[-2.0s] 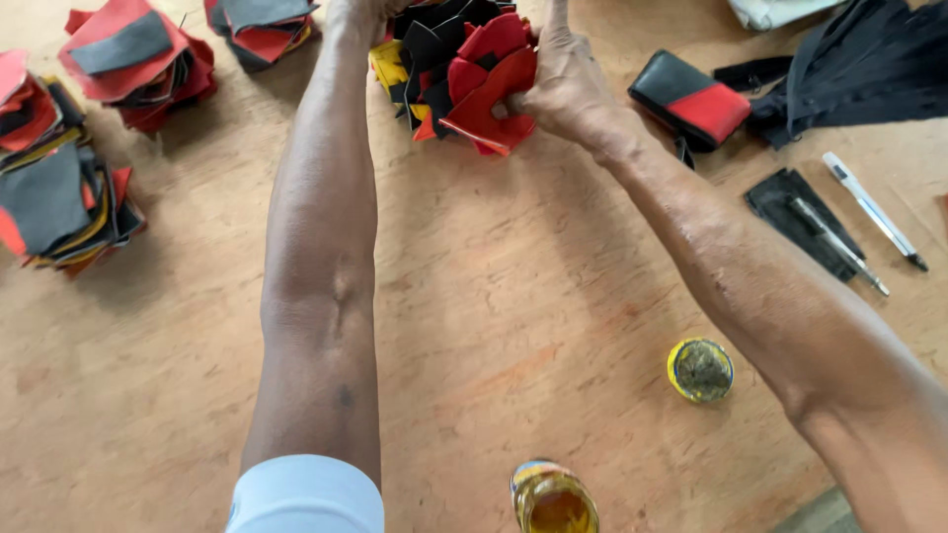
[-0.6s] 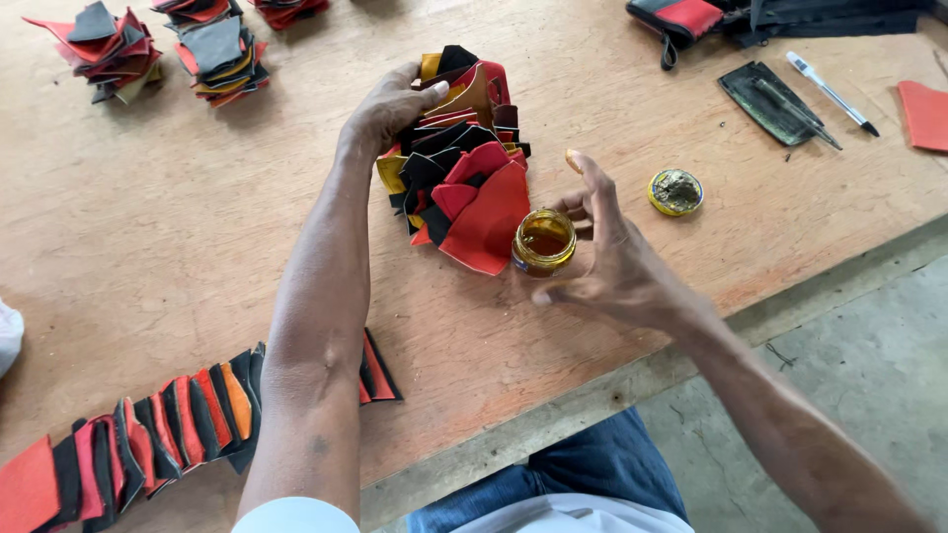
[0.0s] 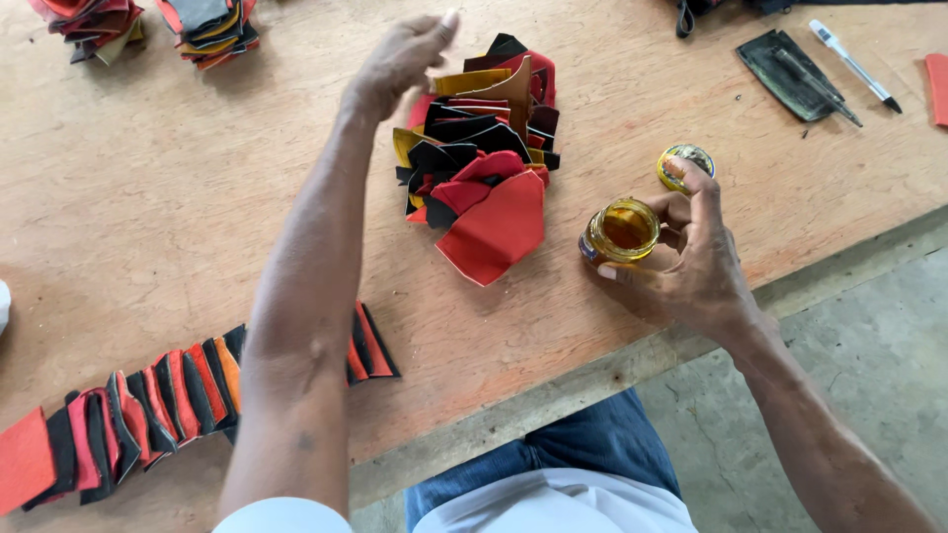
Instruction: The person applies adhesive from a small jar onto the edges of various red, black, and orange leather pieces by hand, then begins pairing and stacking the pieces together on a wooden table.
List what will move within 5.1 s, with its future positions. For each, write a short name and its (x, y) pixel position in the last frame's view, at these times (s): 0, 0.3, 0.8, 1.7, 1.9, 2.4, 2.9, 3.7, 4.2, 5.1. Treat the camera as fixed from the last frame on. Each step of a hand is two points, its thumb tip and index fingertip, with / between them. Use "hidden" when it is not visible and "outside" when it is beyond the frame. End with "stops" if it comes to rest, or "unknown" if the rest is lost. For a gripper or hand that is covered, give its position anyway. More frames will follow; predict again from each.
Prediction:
small glass jar of adhesive: (621, 237) (612, 239) (585, 265) (571, 282) stops
orange-red leather piece: (495, 228) (495, 228) (510, 237) (477, 271) (478, 271) (478, 273) (478, 275) (464, 316) (468, 372) (455, 363)
left hand: (458, 23)/(453, 24) (426, 143)/(418, 150) (472, 264)/(472, 253) (461, 334)/(439, 262) (460, 336)/(438, 263) (454, 346)/(416, 241) (455, 350)/(417, 241) (450, 354)/(443, 321) (464, 385)/(463, 314) (452, 375)/(445, 299)
right hand: (606, 266)/(671, 165) (596, 272)/(658, 170) (573, 298)/(635, 187) (609, 331)/(583, 269) (596, 321)/(570, 267) (617, 318)/(593, 260) (630, 332)/(598, 275) (642, 341)/(629, 304) (525, 433)/(528, 301) (520, 441)/(492, 377)

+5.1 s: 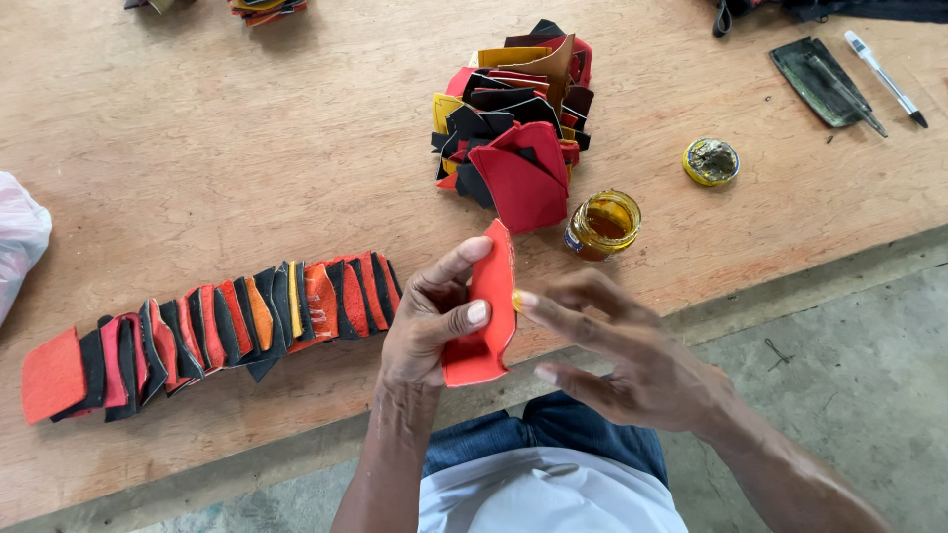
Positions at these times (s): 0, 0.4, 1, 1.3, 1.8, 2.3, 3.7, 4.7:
orange-red leather piece: (486, 308) (484, 303) (489, 330) (482, 339) (481, 345) (483, 352) (349, 182) (343, 180)
left hand: (483, 315)/(482, 246) (481, 309)/(478, 238) (485, 334)/(482, 262) (478, 341)/(478, 268) (473, 344)/(470, 270) (476, 352)/(473, 278) (363, 197)/(364, 187) (433, 178)/(439, 152)
right hand: (542, 383)/(527, 305) (534, 358)/(521, 311) (553, 297)/(512, 250) (527, 303)/(511, 254) (548, 311)/(508, 265) (536, 293)/(514, 241) (648, 355)/(645, 311) (690, 279)/(684, 206)

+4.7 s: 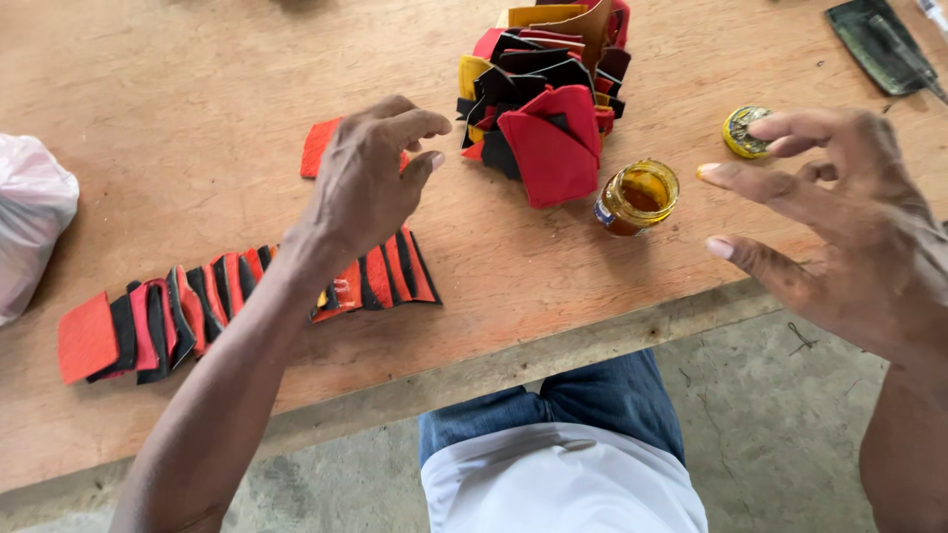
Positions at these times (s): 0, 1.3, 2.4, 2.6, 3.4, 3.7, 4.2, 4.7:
pointed crimson leather piece: (550, 158) (506, 240) (516, 290) (513, 271) (502, 240) (506, 257) (508, 308) (298, 226)
left hand: (441, 155)/(446, 128) (486, 240)/(475, 172) (504, 282)/(505, 203) (499, 278)/(493, 182) (493, 262)/(469, 156) (498, 276)/(478, 168) (494, 312)/(486, 197) (335, 211)/(313, 187)
right hand: (711, 258)/(707, 181) (691, 258)/(663, 205) (543, 349)/(533, 217) (537, 357)/(524, 229) (529, 351)/(514, 283) (548, 307)/(506, 274) (549, 251)/(513, 179) (601, 261)/(591, 178)

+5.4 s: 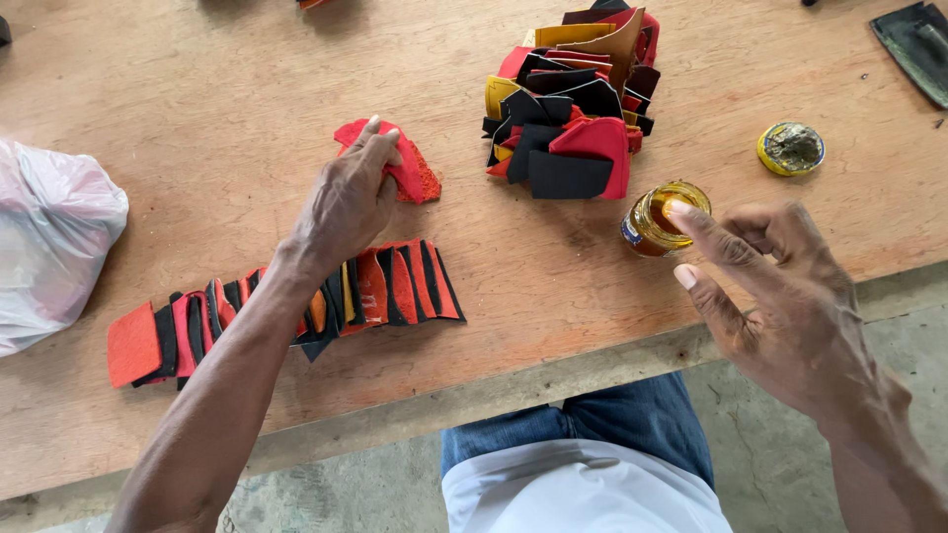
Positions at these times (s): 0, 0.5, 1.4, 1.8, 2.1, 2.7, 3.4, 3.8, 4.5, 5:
pointed crimson leather piece: (385, 152) (398, 159) (434, 155) stops
small black leather piece: (569, 176) (569, 176) (569, 176) (569, 176) (580, 174) (537, 180) (570, 253) (564, 267) (545, 231) (565, 284)
left hand: (386, 175)/(395, 147) (373, 176)/(356, 146) (377, 167)/(355, 128) (509, 162)/(516, 142) (555, 188)/(554, 143) (515, 177)/(484, 137) (549, 266)/(553, 204) (544, 275)/(551, 211) (534, 254)/(530, 185) (543, 290)/(550, 221)
right hand: (680, 291)/(676, 220) (716, 273)/(724, 202) (734, 256)/(758, 170) (697, 281)/(695, 203) (705, 268)/(688, 207) (730, 278)/(710, 231) (597, 355)/(633, 210) (579, 341)/(601, 198) (575, 343)/(551, 302) (619, 237)/(591, 162)

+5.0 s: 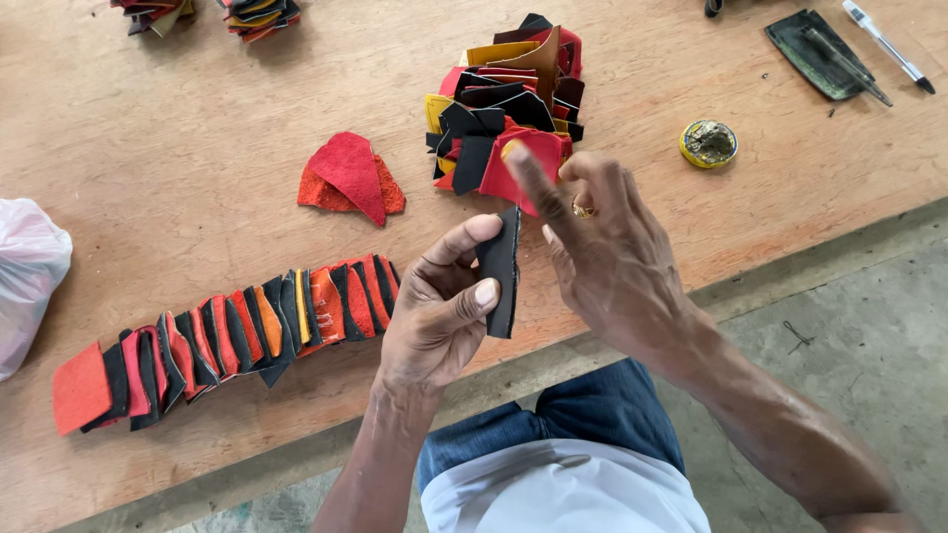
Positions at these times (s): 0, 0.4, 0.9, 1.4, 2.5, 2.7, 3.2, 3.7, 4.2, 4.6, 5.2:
small black leather piece: (501, 274) (446, 230) (352, 167) stops
squarish crimson leather piece: (527, 166) (527, 166) (527, 166) (527, 166) (485, 217) (503, 254) (501, 259) (495, 256) (480, 238) (478, 232) (480, 257)
left hand: (487, 287)/(490, 223) (434, 247)/(408, 174) (323, 186)/(357, 172) (308, 199)/(363, 189) (457, 227)/(463, 200) (494, 261)/(490, 226) (493, 281)/(490, 223) (492, 277)/(489, 218) (478, 270)/(466, 205) (478, 269)/(463, 203) (480, 291)/(480, 221)
right hand: (558, 235)/(518, 165) (540, 343)/(493, 320) (626, 308)/(599, 265) (664, 275)/(649, 222) (659, 256)/(636, 215) (663, 267)/(650, 226) (564, 339)/(572, 214) (551, 336)/(539, 226) (544, 327)/(524, 279) (538, 315)/(502, 282) (561, 238)/(524, 192)

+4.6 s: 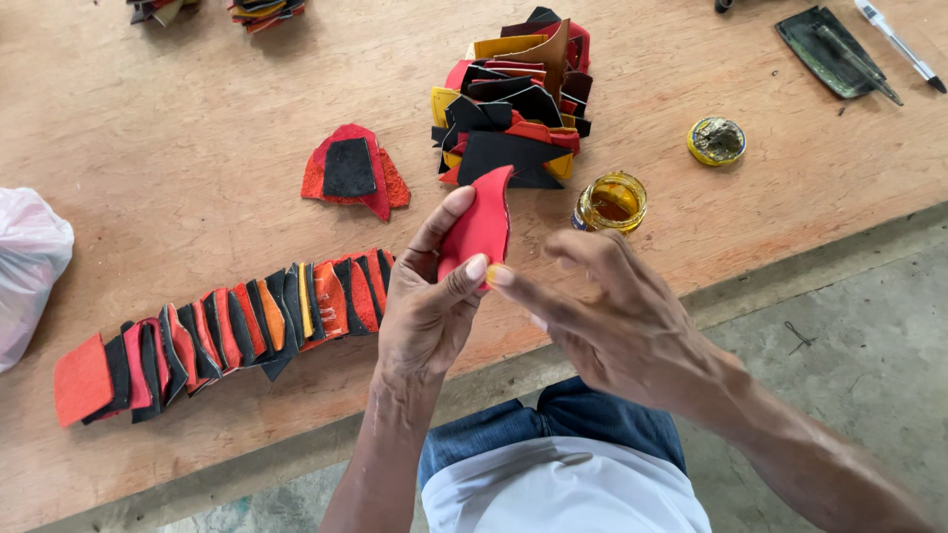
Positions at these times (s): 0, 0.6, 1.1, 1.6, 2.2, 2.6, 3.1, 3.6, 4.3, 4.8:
bundle of multicolored leather pieces: (512, 102) (512, 102) (512, 102) (512, 102) (512, 102) (512, 102) (512, 102) (512, 102) (527, 82) (562, 60)
squarish crimson leather piece: (480, 227) (481, 252) (485, 262) (353, 212) (286, 135) (297, 134) (334, 167) stops
left hand: (480, 264)/(466, 198) (481, 287)/(482, 216) (483, 294)/(483, 219) (350, 218)/(299, 161) (251, 148)/(264, 142) (293, 145)/(278, 137) (331, 194)/(313, 178) (322, 225)/(326, 202) (528, 186)/(453, 35) (560, 137)/(520, 23)
right hand: (540, 312)/(504, 278) (564, 235)/(527, 187) (555, 232)/(518, 191) (552, 339)/(509, 341) (662, 277)/(654, 242) (678, 258)/(678, 219) (684, 254)/(692, 214) (612, 251)/(703, 97) (634, 5)/outside (572, 12)/(595, 23)

